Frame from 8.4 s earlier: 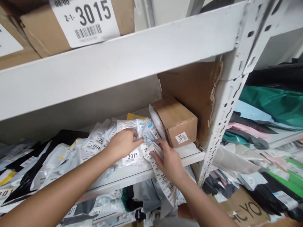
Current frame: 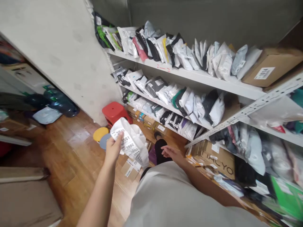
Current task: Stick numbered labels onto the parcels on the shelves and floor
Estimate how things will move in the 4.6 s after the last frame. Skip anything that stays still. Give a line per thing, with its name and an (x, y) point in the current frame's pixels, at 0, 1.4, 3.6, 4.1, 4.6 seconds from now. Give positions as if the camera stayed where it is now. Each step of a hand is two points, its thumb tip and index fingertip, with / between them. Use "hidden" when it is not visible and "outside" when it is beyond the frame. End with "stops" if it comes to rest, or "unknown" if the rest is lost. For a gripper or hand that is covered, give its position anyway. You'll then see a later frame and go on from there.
long strip of numbered labels: (132, 143) (178, 185) (118, 165) (166, 186) (150, 176)

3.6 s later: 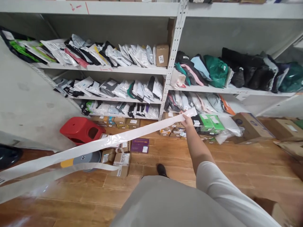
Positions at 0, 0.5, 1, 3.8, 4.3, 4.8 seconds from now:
long strip of numbered labels: (95, 146) (124, 130) (112, 127) (72, 81) (97, 105) (126, 132)
number label 3017: hidden hidden (78, 111) hidden hidden (104, 107)
right hand: (183, 114)/(184, 111) (174, 111)/(171, 112) (158, 103)/(157, 107) (116, 148)/(116, 144) unknown

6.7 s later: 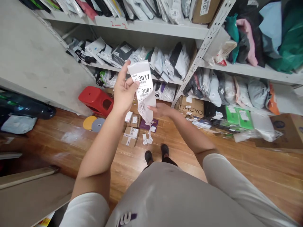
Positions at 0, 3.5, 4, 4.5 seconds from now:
long strip of numbered labels: (145, 101) (168, 111) (163, 110) (139, 124)
left hand: (141, 82)/(128, 63) (100, 144)/(102, 145) (91, 125)/(94, 125) (104, 121)/(101, 122)

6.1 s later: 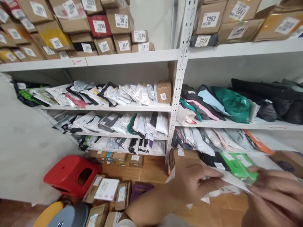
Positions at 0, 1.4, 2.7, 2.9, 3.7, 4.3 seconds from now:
long strip of numbered labels: (230, 181) (149, 103) (148, 103) (148, 101) (148, 105) (151, 110)
white mailer parcel 3017: (156, 92) (156, 92) (152, 87) (152, 86) (152, 86) (151, 90)
left hand: (232, 189)/(224, 179) (142, 98)/(146, 95) (147, 93)/(147, 95) (145, 91)/(147, 94) (151, 92)/(149, 93) (150, 94)/(150, 95)
right hand: (241, 187)/(252, 190) (152, 97)/(153, 99) (151, 91)/(150, 95) (152, 92)/(150, 94) (151, 93)/(151, 97) (152, 99)/(155, 105)

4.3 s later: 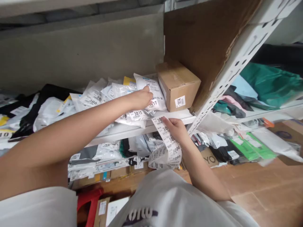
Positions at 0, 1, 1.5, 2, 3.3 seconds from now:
long strip of numbered labels: (169, 146) (180, 175) (170, 209) (171, 208) (170, 190)
number label 3017: (153, 103) (155, 97) stops
left hand: (152, 102)/(149, 102) (169, 154)/(168, 153) (144, 218)/(141, 217) (167, 190)/(167, 195) (147, 147)/(140, 145)
right hand: (162, 117)/(171, 128) (181, 174)/(180, 167) (189, 168)/(188, 165) (174, 199)/(170, 190) (168, 174)/(167, 176)

